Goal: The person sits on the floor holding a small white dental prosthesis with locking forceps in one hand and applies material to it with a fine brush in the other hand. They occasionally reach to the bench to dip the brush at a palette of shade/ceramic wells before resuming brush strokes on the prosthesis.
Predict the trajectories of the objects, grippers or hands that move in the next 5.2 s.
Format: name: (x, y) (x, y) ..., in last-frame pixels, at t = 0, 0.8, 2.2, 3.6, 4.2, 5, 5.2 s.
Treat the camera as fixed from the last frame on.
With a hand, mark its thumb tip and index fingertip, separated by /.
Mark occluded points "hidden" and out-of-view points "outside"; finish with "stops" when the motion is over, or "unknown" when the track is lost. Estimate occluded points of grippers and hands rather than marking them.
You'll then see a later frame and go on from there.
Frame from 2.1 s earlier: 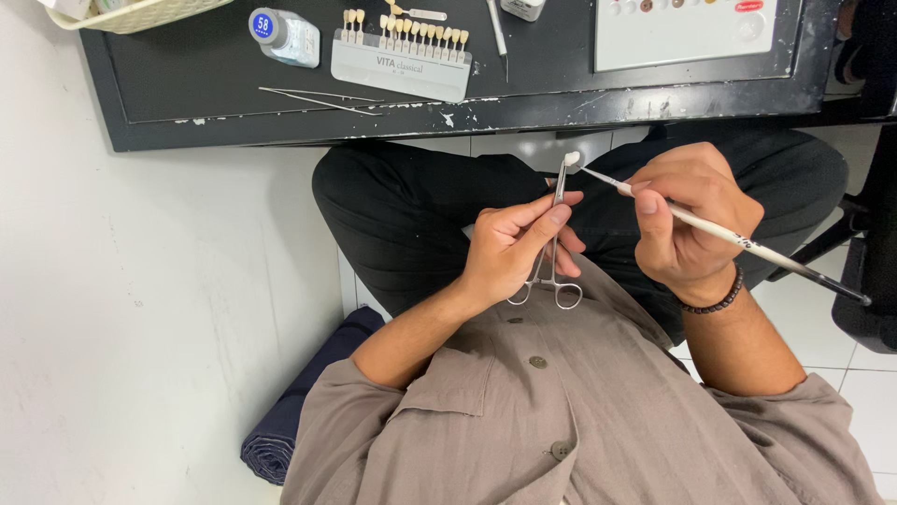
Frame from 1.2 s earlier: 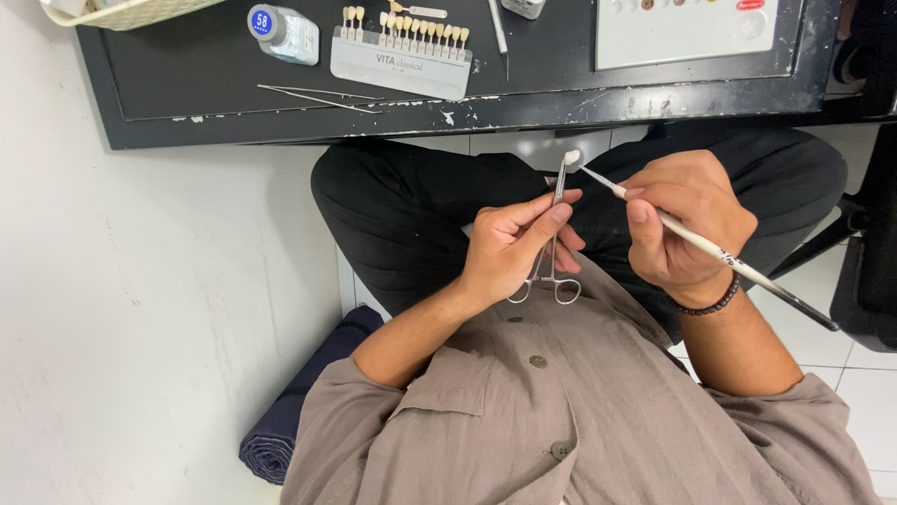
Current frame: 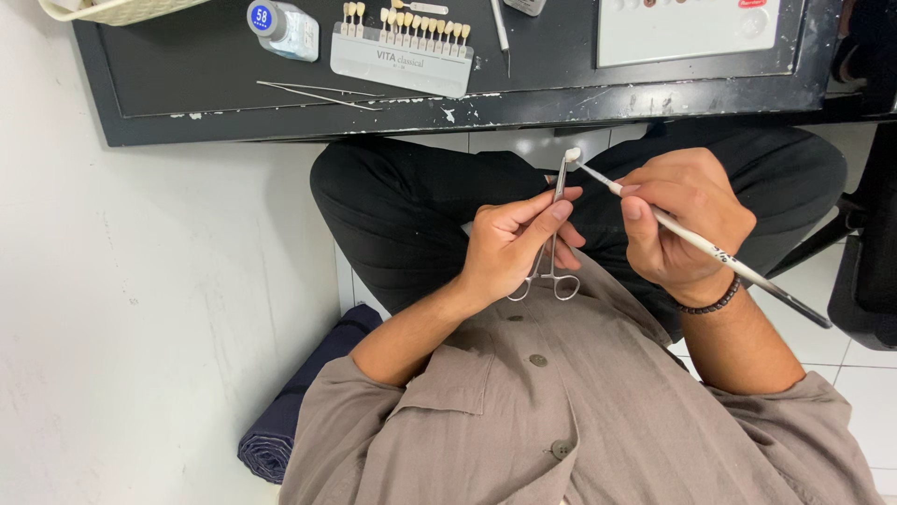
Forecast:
steel locking forceps: (551, 237) (552, 238) (572, 216) stops
fine white-handled brush: (702, 245) (710, 241) (779, 186) stops
small white dental crown: (572, 154) (572, 154) (604, 177) (612, 189) stops
left hand: (562, 210)/(581, 190) (560, 209)/(582, 191) (580, 227)/(593, 198) (584, 231)/(594, 199) stops
right hand: (623, 183)/(633, 189) (635, 186)/(646, 188) (737, 149)/(725, 163) (732, 160)/(721, 173) (729, 157)/(717, 171) (739, 151)/(724, 169) (743, 151)/(729, 167)

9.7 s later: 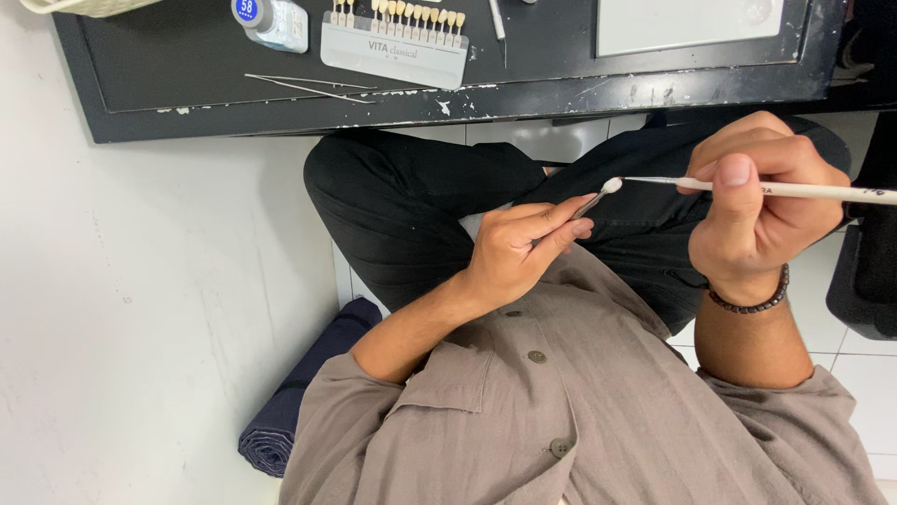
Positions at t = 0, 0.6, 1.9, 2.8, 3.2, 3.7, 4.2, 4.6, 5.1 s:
steel locking forceps: (572, 217) (572, 218) (551, 240) stops
fine white-handled brush: (779, 189) (783, 187) (784, 168) (849, 29) (843, 39) (734, 203) stops
small white dental crown: (612, 185) (611, 185) (574, 149) stops
left hand: (583, 228)/(594, 197) (583, 229)/(593, 198) (559, 209)/(582, 190) (557, 211)/(577, 200) stops
right hand: (733, 150)/(718, 166) (738, 148)/(722, 163) (739, 134)/(736, 139) (842, 3)/(814, 23) (863, 13)/(819, 36) (667, 161)/(676, 168) (651, 159)/(660, 165) (657, 158)/(666, 167) (659, 153)/(665, 164)

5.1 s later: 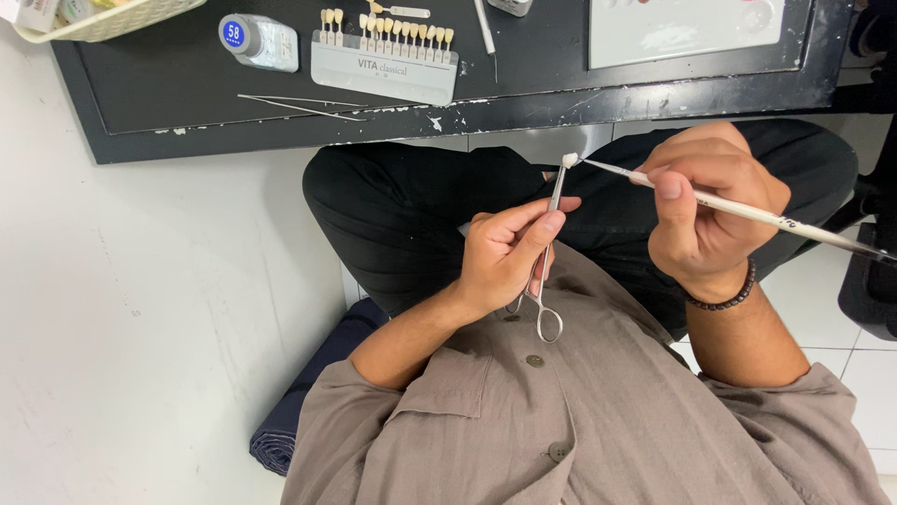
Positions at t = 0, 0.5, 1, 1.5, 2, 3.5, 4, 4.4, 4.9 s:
fine white-handled brush: (740, 210) (739, 208) (733, 214) (712, 254) (708, 249) (705, 260) stops
right hand: (658, 162)/(664, 172) (659, 164)/(663, 170) (652, 168)/(659, 175) (628, 188)/(643, 195) (627, 187)/(642, 193) (620, 193)/(637, 196) stops

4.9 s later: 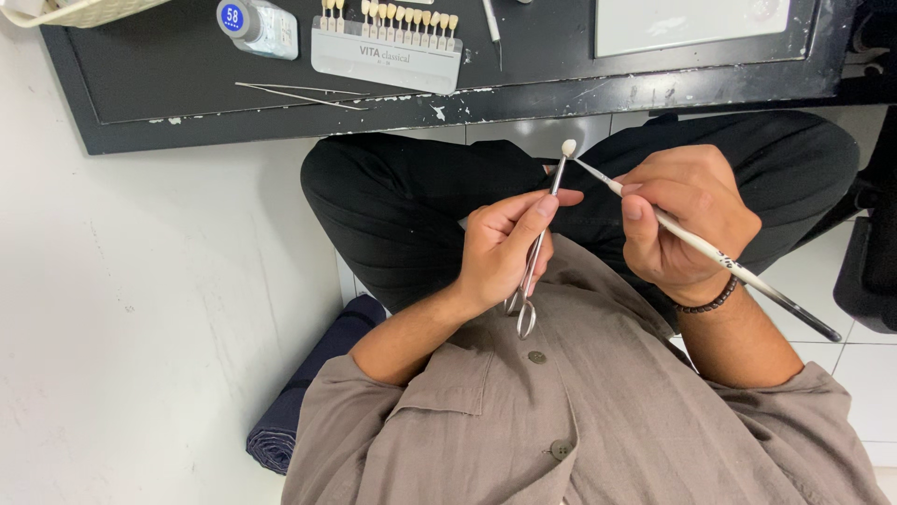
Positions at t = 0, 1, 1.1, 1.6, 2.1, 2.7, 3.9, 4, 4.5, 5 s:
steel locking forceps: (538, 243) (542, 240) (542, 240) (541, 226) (525, 164) (536, 166) (546, 173) stops
fine white-handled brush: (704, 247) (728, 231) (733, 231) (748, 198) (685, 183) (648, 194) (659, 200) (660, 205) (667, 212) (672, 212)
small white dental crown: (569, 146) (569, 145) (567, 144) (556, 140) (533, 93) (549, 91) (562, 98) stops
left hand: (544, 203)/(578, 197) (554, 203)/(577, 195) (554, 203)/(577, 193) (549, 195)/(568, 190) (533, 136)/(539, 122) (544, 139)/(555, 124) (557, 149)/(569, 127) stops
right hand: (626, 184)/(637, 189) (639, 167)/(648, 177) (647, 171)/(657, 176) (670, 154)/(696, 146) (620, 145)/(635, 141) (596, 149)/(612, 148) (608, 152)/(623, 152) (608, 153)/(622, 157) (613, 155)/(629, 158) (617, 157)/(634, 160)

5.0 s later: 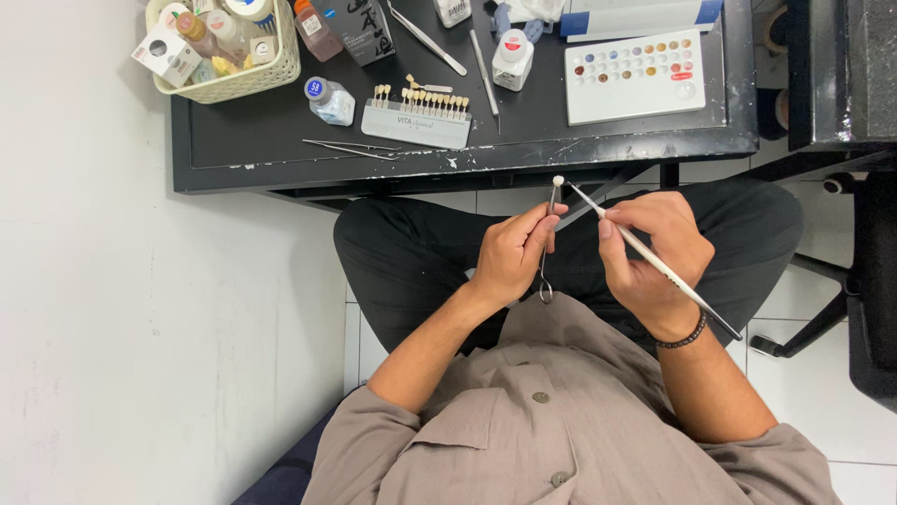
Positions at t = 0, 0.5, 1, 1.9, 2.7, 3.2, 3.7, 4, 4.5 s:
fine white-handled brush: (653, 260) (791, 78) (774, 79) (752, 125) (666, 253) (667, 253) (667, 257) (670, 256) (675, 253)
right hand: (600, 215)/(613, 214) (766, 59)/(750, 75) (735, 64)/(723, 86) (705, 103)/(706, 111) (603, 213)/(616, 212) (606, 212)/(620, 212) stops

